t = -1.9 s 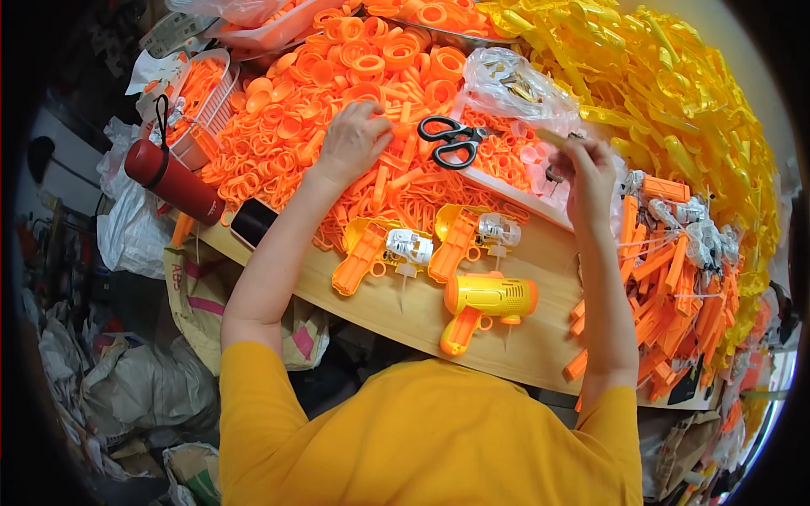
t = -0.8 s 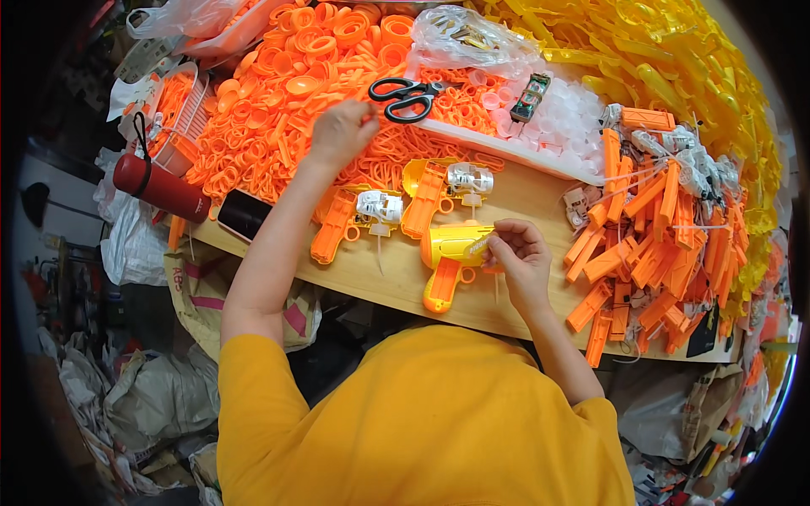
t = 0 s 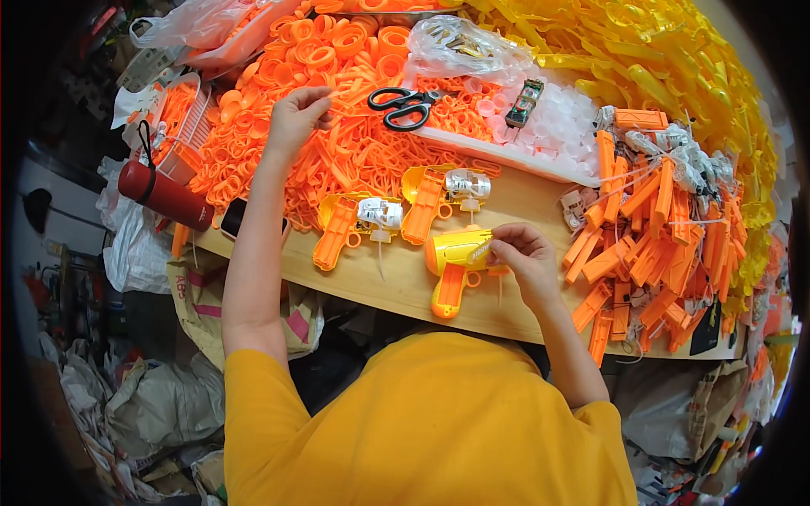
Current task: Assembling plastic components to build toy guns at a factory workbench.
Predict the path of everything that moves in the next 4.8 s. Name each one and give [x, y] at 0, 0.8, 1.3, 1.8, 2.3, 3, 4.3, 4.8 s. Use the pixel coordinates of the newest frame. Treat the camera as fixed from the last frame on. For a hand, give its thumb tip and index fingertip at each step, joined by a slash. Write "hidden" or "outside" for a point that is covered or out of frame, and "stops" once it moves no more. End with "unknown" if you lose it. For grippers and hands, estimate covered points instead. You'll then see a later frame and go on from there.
yellow toy bubble gun: [461, 254] [461, 254] [461, 254] [461, 254] [461, 254] [469, 252] [471, 266] [489, 300]
small oval logo plate: [480, 250] [489, 235] [490, 236] [491, 237] [498, 232] [467, 246] [472, 264] [483, 298]
orange oval plastic frame: [333, 92] [485, 233] [490, 236] [491, 237] [498, 232] [467, 246] [472, 264] [483, 298]
left hand: [329, 96]/[334, 90] [459, 228]/[468, 215] [465, 232]/[474, 219] [469, 232]/[477, 220] [478, 230]/[483, 219] [457, 253]/[461, 235] [455, 268]/[450, 249] [466, 302]/[481, 252]
right hand: [496, 243]/[495, 232] [512, 235]/[510, 224] [515, 238]/[507, 225] [519, 241]/[509, 228] [518, 249]/[532, 232] [495, 245]/[499, 225] [487, 262]/[501, 246] [534, 244]/[518, 243]

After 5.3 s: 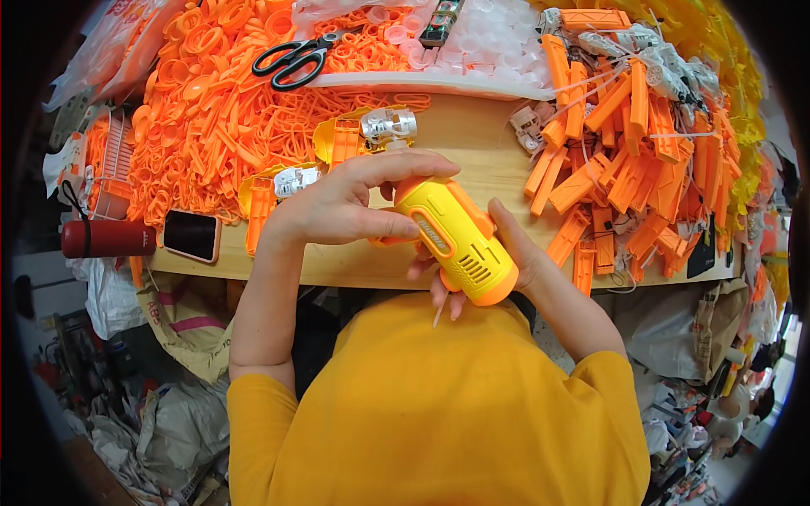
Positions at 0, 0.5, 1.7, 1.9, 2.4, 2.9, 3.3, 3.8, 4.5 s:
yellow toy bubble gun: [453, 240] [457, 199] [487, 185] [484, 186] [469, 184] [453, 202] [457, 185] [400, 163] [415, 206]
small oval logo plate: [432, 233] [437, 185] [487, 163] [482, 165] [459, 169] hidden hidden hidden hidden
orange oval plastic frame: [432, 233] [437, 185] [487, 163] [482, 165] [459, 169] [427, 203] hidden hidden hidden
left hand: [416, 236]/[448, 170] [444, 227]/[421, 183] [496, 274]/[432, 156] [492, 274]/[433, 156] [481, 259]/[419, 151] [480, 270]/[443, 169] [449, 262]/[417, 169] [348, 189]/[360, 163] [370, 208]/[366, 185]
right hand: [492, 190]/[414, 235] [493, 203]/[426, 196] [569, 186]/[449, 163] [565, 177]/[448, 165] [536, 195]/[435, 170] [448, 248]/[444, 185] [493, 171]/[438, 160] [485, 221]/[488, 185] [460, 216]/[464, 175]

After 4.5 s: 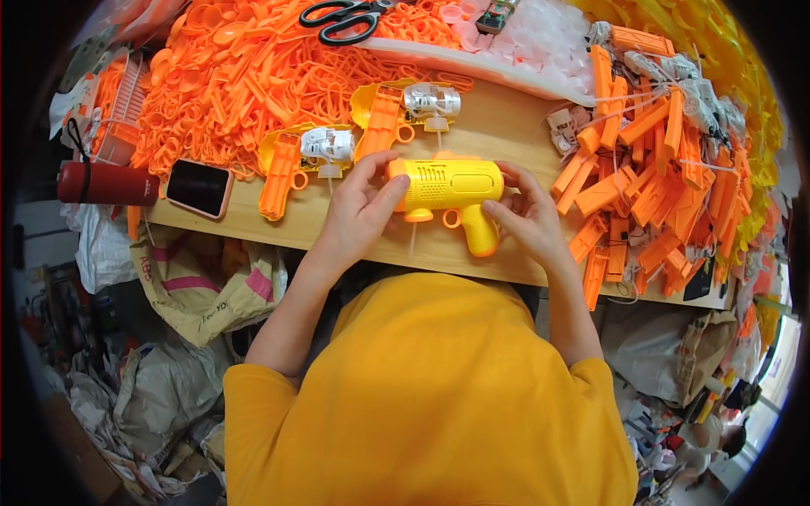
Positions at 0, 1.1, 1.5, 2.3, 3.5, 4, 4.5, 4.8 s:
orange oval plastic frame: hidden hidden [306, 98] [321, 90] [311, 89] [341, 116] [419, 168] [447, 186]
small oval logo plate: hidden hidden hidden outside [469, 74] [459, 186] [459, 179] [453, 185]
left hand: [405, 183]/[400, 160] [343, 118]/[332, 119] [316, 94]/[308, 96] [309, 96]/[308, 89] [305, 104]/[301, 87] [324, 114]/[335, 99] [391, 160]/[399, 142] [418, 177]/[431, 161]
right hand: [489, 206]/[496, 167] [459, 38]/[459, 24] outside outside [492, 81]/[481, 77] [480, 191]/[472, 181] [480, 183]/[469, 168] [480, 190]/[467, 173]

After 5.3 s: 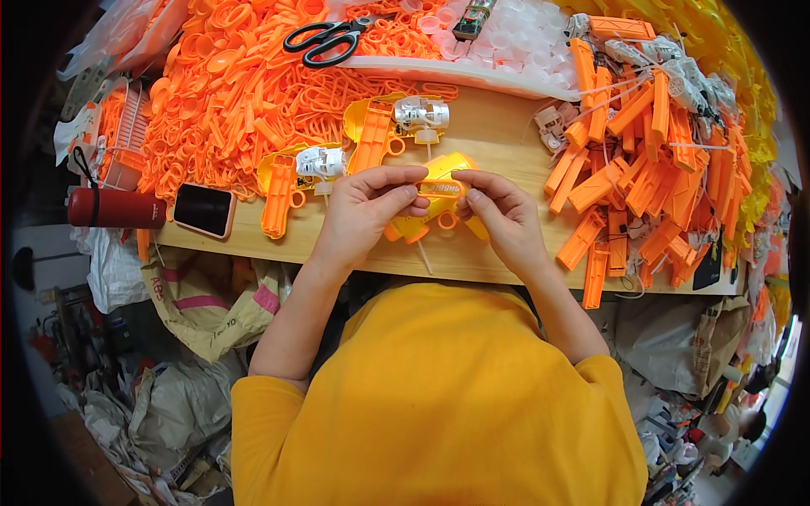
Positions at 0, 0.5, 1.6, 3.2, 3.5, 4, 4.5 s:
yellow toy bubble gun: [437, 200] [437, 200] [437, 200] [444, 202] [442, 203] [436, 200] [180, 262]
orange oval plastic frame: [440, 190] [442, 191] [458, 184] [443, 200] [442, 200] [432, 194] hidden
small oval logo plate: [442, 190] [442, 191] [458, 184] [443, 200] [442, 200] [432, 194] hidden
left hand: [411, 187]/[422, 170] [414, 190]/[425, 173] [453, 191]/[460, 181] [422, 205]/[432, 188] [423, 207]/[429, 180] [423, 234]/[418, 175] [168, 275]/[171, 247]
right hand: [470, 193]/[454, 176] [468, 196]/[450, 179] [474, 211]/[490, 196] [459, 190]/[462, 179] [459, 192]/[463, 181] [533, 167]/[518, 157] [532, 161]/[526, 159]

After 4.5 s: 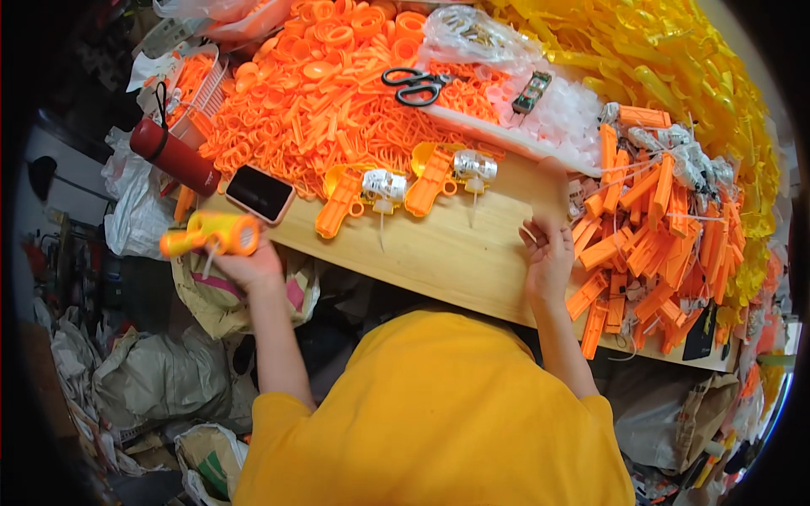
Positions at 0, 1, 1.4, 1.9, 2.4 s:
half-assembled toy gun with exposed motor: [447, 170] [447, 170] [447, 170] [451, 169] [480, 209]
yellow toy gun shell half: hidden hidden hidden [603, 72] [574, 74]
left hand: [202, 241]/[213, 218] [452, 241]/[459, 232] [432, 234]/[437, 225] [450, 196]/[460, 159] [484, 240]/[496, 198]
right hand: [552, 222]/[548, 220] [559, 101]/[567, 95] [600, 74]/[599, 69] [605, 48]/[606, 51] [584, 111]/[573, 108]

